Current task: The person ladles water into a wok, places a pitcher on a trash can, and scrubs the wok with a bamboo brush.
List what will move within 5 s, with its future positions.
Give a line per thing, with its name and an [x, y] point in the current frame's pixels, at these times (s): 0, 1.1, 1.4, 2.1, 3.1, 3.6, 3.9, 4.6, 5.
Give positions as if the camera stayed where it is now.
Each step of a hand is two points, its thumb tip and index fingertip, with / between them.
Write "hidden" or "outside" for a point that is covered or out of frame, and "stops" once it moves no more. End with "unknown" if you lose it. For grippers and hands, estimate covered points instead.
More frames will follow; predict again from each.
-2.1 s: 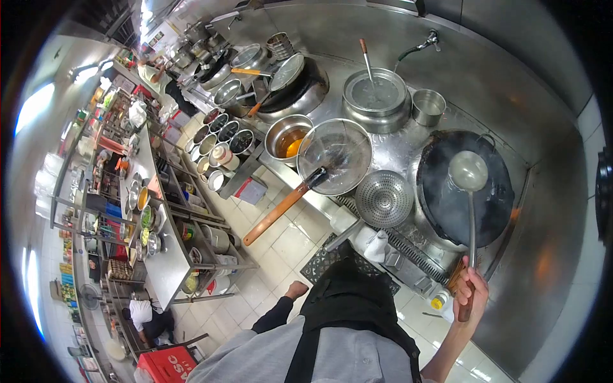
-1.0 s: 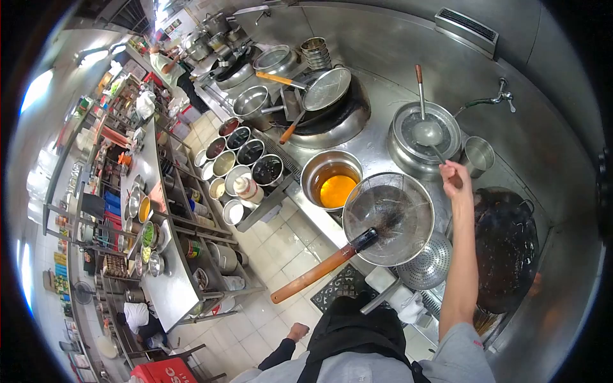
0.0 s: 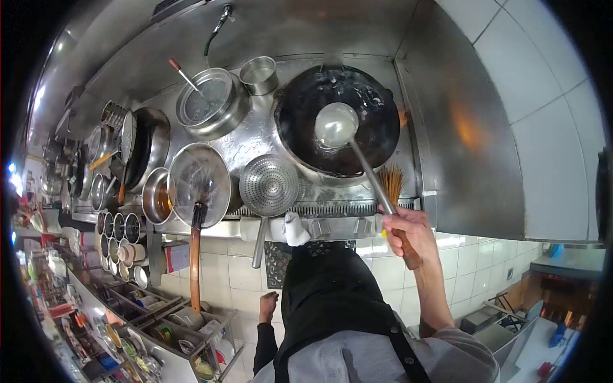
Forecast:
long steel ladle with wooden grip: [362, 161] [404, 196] stops
bamboo wok brush: [390, 191] [390, 200] [394, 197] [314, 105] [317, 100] [313, 96] [368, 121] [317, 102] [342, 72]
left hand: [275, 295]/[278, 293] [269, 289]/[269, 289] [267, 304]/[268, 303] [293, 291]/[294, 287] [295, 287]/[294, 282] [297, 291]/[295, 285] [296, 301]/[293, 296] [293, 295]/[290, 290] [293, 298]/[289, 293]
right hand: [389, 216]/[386, 218] [388, 217]/[392, 224] [398, 210]/[401, 215] [321, 123]/[329, 115] [326, 120]/[334, 114] [322, 119]/[330, 110] [368, 137]/[368, 123] [334, 121]/[337, 109] [350, 90]/[354, 78]

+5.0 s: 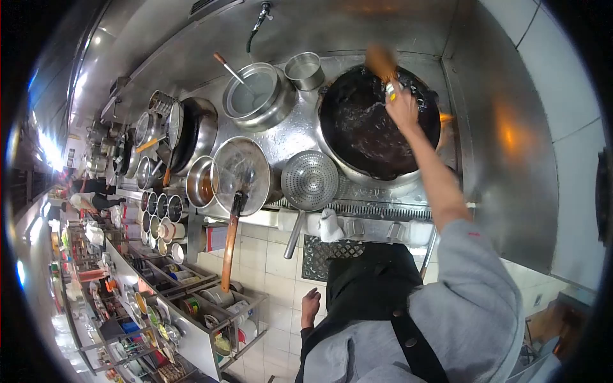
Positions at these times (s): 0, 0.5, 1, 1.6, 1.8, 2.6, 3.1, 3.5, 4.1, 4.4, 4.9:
bamboo wok brush: [385, 72] [411, 132] [412, 126] [472, 126] [473, 152] [420, 209] stops
left hand: [318, 291]/[316, 286] [325, 295]/[323, 290] [317, 292]/[315, 285] [333, 308]/[333, 305] [337, 300]/[338, 300] [320, 315]/[318, 310] [332, 350]/[331, 346] [328, 352]/[327, 348] [334, 315]/[334, 310] [341, 318]/[341, 313] [342, 315]/[343, 311]
right hand: [391, 92]/[395, 79] [415, 148]/[415, 133] [411, 143]/[412, 127] [470, 159]/[476, 144] [454, 192]/[462, 186] [386, 248]/[384, 251] [403, 234]/[398, 236] [411, 229]/[407, 229] [375, 250]/[378, 250] [411, 230]/[407, 229] [412, 227]/[408, 229]

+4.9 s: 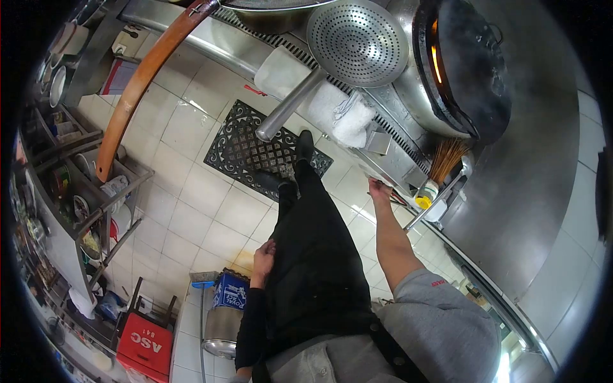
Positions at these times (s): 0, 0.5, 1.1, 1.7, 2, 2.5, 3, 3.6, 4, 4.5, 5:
left hand: [273, 249]/[272, 241] [272, 249]/[271, 242] [276, 248]/[275, 241] [261, 256]/[261, 248] [265, 258]/[265, 251] [262, 252]/[260, 243] [267, 256]/[266, 246] [271, 257]/[269, 247] [263, 257]/[259, 247] [250, 248]/[249, 241] [239, 201]/[238, 190]
right hand: [390, 175]/[385, 172] [390, 176]/[384, 173] [386, 182]/[378, 180] [392, 180]/[386, 176] [389, 175]/[386, 171] [389, 176]/[385, 173] [387, 176]/[384, 172] [384, 177]/[384, 176] [351, 172]/[351, 171] [385, 182]/[381, 176] [344, 187]/[341, 183]

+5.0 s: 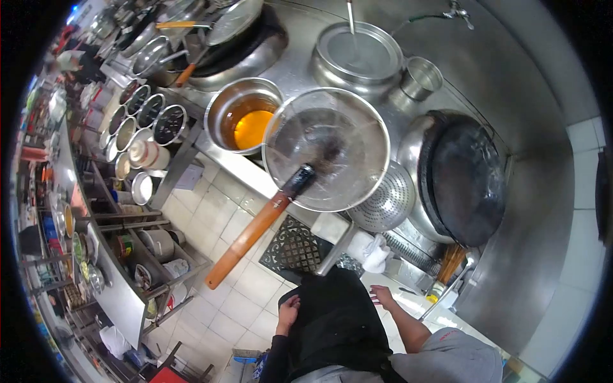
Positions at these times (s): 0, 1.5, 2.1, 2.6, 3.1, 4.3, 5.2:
long steel ladle with wooden grip: [448, 288] [523, 169] [527, 225] [460, 300] [447, 309] stops
left hand: [298, 304]/[297, 296] [282, 287]/[284, 282] [285, 305]/[283, 302] [318, 282]/[313, 276] [250, 313]/[260, 316] [173, 309]/[176, 304] unknown
right hand: [375, 291]/[372, 288] [499, 216]/[493, 228] [494, 258]/[488, 266] [428, 320]/[426, 325] [392, 311]/[408, 299] [105, 257]/[105, 254] [135, 241]/[138, 237]

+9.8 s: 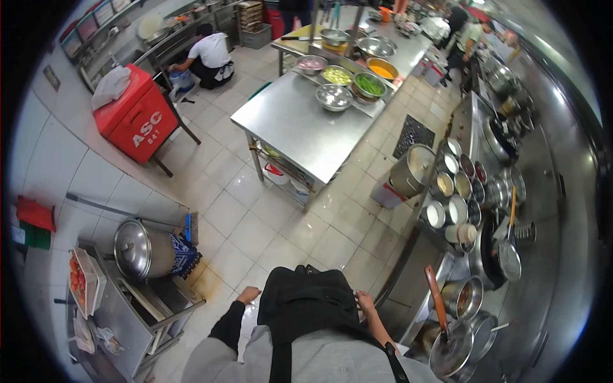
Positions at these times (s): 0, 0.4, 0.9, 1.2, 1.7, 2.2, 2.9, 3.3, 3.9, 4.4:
left hand: [261, 296]/[261, 294] [255, 277]/[257, 275] [228, 212]/[228, 214] [218, 166]/[220, 170] [189, 109]/[191, 112] [197, 91]/[198, 94] [221, 54]/[221, 56] [264, 21]/[266, 23] [291, 14]/[291, 17] outside
right hand: [357, 291]/[355, 292] [334, 233]/[334, 234] [360, 119]/[364, 115] [283, 62]/[282, 57] [234, 58]/[232, 56] [224, 56]/[223, 55] [263, 30]/[264, 31] [275, 31]/[275, 34] outside [327, 5]/[329, 7]

